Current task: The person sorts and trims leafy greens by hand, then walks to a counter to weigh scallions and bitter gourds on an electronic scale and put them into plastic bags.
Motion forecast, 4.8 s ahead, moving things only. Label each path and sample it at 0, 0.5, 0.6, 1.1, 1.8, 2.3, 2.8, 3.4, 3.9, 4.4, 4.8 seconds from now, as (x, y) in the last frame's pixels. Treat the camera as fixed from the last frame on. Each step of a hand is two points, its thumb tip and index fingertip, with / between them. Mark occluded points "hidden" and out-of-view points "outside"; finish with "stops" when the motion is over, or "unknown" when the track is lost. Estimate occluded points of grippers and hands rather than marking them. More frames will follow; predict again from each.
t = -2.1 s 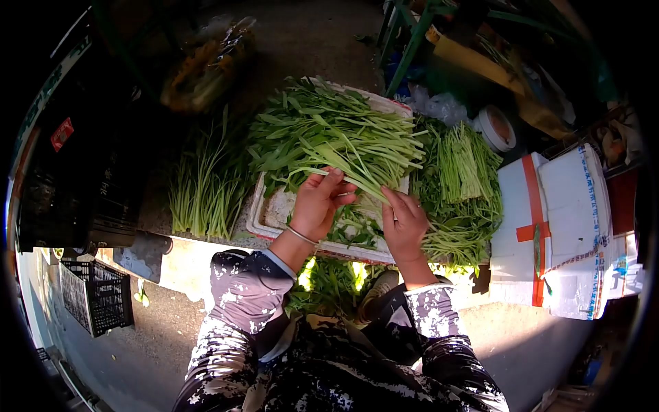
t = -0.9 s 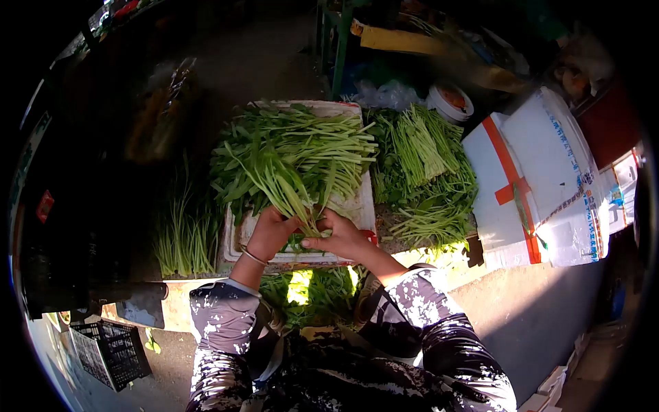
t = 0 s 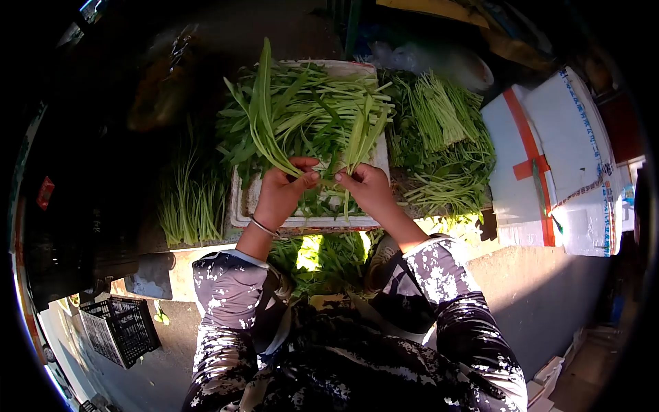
bunch of water spinach: (276, 154) (250, 154) (249, 155) (285, 145) (306, 164) (303, 170) (291, 173) (316, 170) (317, 177) (319, 182) (305, 178)
leafy water spinach sprig: (359, 139) (384, 139) (411, 138) hidden hidden hidden hidden hidden hidden hidden hidden
left hand: (316, 175)/(315, 164) (290, 160)/(288, 151) (291, 161)/(289, 152) (302, 176)/(300, 161) (328, 204)/(331, 181) (315, 184)/(314, 176) (299, 173)/(298, 170) (332, 201)/(325, 189) (329, 210)/(324, 196) (325, 201)/(322, 196) (314, 188)/(312, 183)
right hand: (337, 177)/(342, 178) (366, 167)/(373, 174) (388, 161)/(391, 169) (422, 162)/(428, 164) (321, 175)/(319, 168) (327, 180)/(333, 181) (325, 224)/(330, 215) (330, 177)/(330, 173) (321, 184)/(319, 185) (335, 181)/(339, 179) (355, 181)/(356, 170)

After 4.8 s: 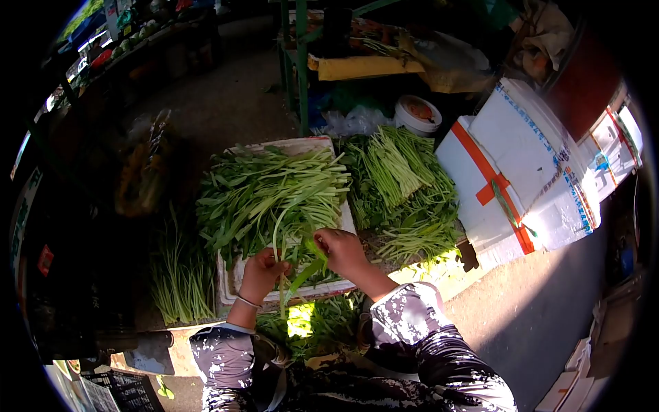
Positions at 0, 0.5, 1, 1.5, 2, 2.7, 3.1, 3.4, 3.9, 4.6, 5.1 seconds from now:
bunch of water spinach: (278, 255) (249, 246) (282, 258) (280, 261) (279, 267) (246, 269) (241, 264) (244, 264) (265, 256) (268, 248) (267, 249)
left hand: (287, 263)/(285, 259) (256, 242)/(248, 240) (284, 249)/(279, 247) (272, 247)/(273, 249) (270, 246)/(285, 245) (241, 249)/(251, 247) (234, 245)/(245, 243) (239, 244)/(250, 244) (276, 243)/(286, 244) (299, 254)/(292, 254) (298, 255)/(290, 254)
right hand: (320, 252)/(319, 243) (332, 290)/(332, 284) (304, 284)/(305, 277) (300, 281)/(298, 289) (295, 282)/(294, 288) (310, 213)/(312, 211) (298, 191)/(297, 187) (294, 180)/(294, 175) (306, 245)/(309, 243) (306, 246)/(304, 250) (306, 247)/(303, 250)

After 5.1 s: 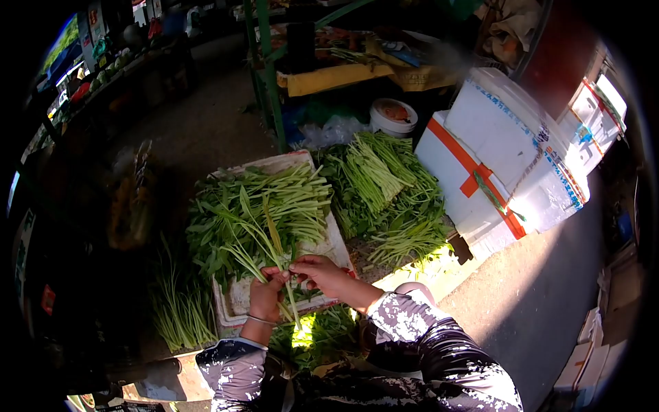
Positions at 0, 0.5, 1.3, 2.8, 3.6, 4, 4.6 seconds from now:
bunch of water spinach: (255, 270) (248, 272) (224, 267) (264, 271) (237, 273) (210, 273) (213, 268)
water spinach stalk: (281, 263) (271, 264) (237, 249) (284, 263) hidden hidden hidden
left hand: (286, 272)/(279, 272) (273, 267)/(269, 268) (237, 257)/(243, 251) (282, 275)/(285, 276) (243, 264)/(253, 262) (213, 261)/(223, 259) (230, 261)/(239, 261)
right hand: (292, 264)/(291, 267) (293, 266)/(294, 269) (295, 304)/(300, 299) (301, 262)/(302, 261) (287, 278)/(290, 279) (275, 179)/(269, 173) (268, 190)/(270, 189)

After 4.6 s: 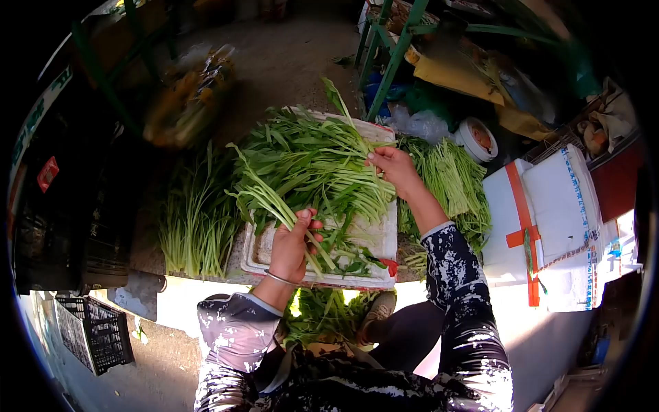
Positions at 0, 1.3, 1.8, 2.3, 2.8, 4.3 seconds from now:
bunch of water spinach: (280, 211) (312, 227) (292, 222) (293, 225) (314, 232) (295, 223)
water spinach stalk: (357, 134) (331, 223) (308, 212) (306, 218) (322, 218) hidden
left hand: (305, 212)/(313, 215) (337, 236)/(333, 236) (313, 221)/(311, 225) (304, 213)/(303, 218) (326, 226)/(321, 229) (317, 219)/(323, 224)
right hand: (371, 155)/(370, 154) (349, 260)/(353, 257) (344, 283)/(349, 274) (354, 269)/(353, 253) (347, 268)/(343, 261) (362, 226)/(365, 223)

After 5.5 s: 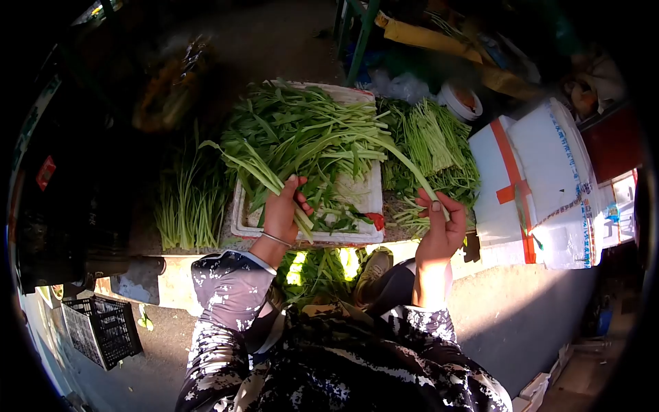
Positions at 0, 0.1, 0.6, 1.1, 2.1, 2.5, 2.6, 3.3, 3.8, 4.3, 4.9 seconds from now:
bunch of water spinach: (270, 181) (280, 182) (285, 233) (286, 261) (261, 221) (263, 227) (264, 227) (253, 235) (247, 236) (283, 232) (281, 232)
water spinach stalk: (396, 154) (390, 167) (319, 231) (320, 259) hidden hidden hidden hidden hidden hidden hidden
pair of water spinach stalks: hidden hidden hidden hidden (337, 177) (335, 203) (330, 227) (319, 227) (375, 135) (312, 225) (320, 225)
left hand: (294, 178)/(305, 181) (308, 187)/(319, 189) (319, 252)/(321, 246) (318, 288)/(320, 280) (281, 224)/(284, 218) (282, 227)/(288, 225) (283, 228)/(289, 228) (271, 233)/(273, 235) (266, 232)/(268, 232) (305, 240)/(306, 231) (306, 242)/(305, 236)
right hand: (430, 204)/(433, 196) (410, 215)/(416, 205) (338, 269)/(337, 257) (334, 264)/(332, 258) (352, 190)/(352, 191) (356, 236)/(353, 236) (342, 258)/(341, 255) (316, 249)/(312, 253) (355, 232)/(350, 205) (312, 265)/(310, 254) (334, 264)/(337, 251)

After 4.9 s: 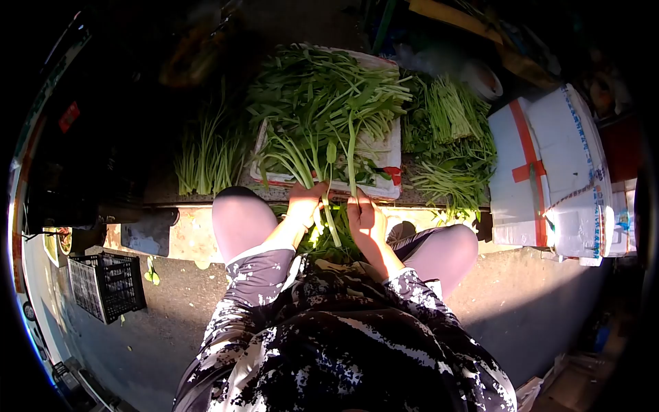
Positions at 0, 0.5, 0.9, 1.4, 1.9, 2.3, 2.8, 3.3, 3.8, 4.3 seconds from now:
bunch of water spinach: (301, 170) (305, 168) (313, 172) (304, 166) (299, 168) (308, 175) (290, 151) (219, 125) (232, 130) (256, 127)
pair of water spinach stalks: (340, 165) (327, 172) (323, 172) hidden hidden hidden hidden hidden hidden hidden
left hand: (325, 182)/(324, 177) (325, 183)/(326, 179) (329, 183)/(331, 185) (314, 182)/(315, 182) (309, 173)/(308, 169) (319, 176)/(318, 170) (334, 183)/(327, 173) (265, 137)/(265, 118) (251, 129)/(254, 124) (285, 135)/(286, 132)
right hand: (351, 201)/(354, 190) (339, 218)/(339, 210) (341, 192)/(338, 198) (336, 206)/(339, 207) (356, 223)/(351, 218) (332, 210)/(328, 217) (362, 199)/(342, 198) (377, 139)/(377, 140) (358, 89)/(362, 81) (354, 96)/(351, 96)

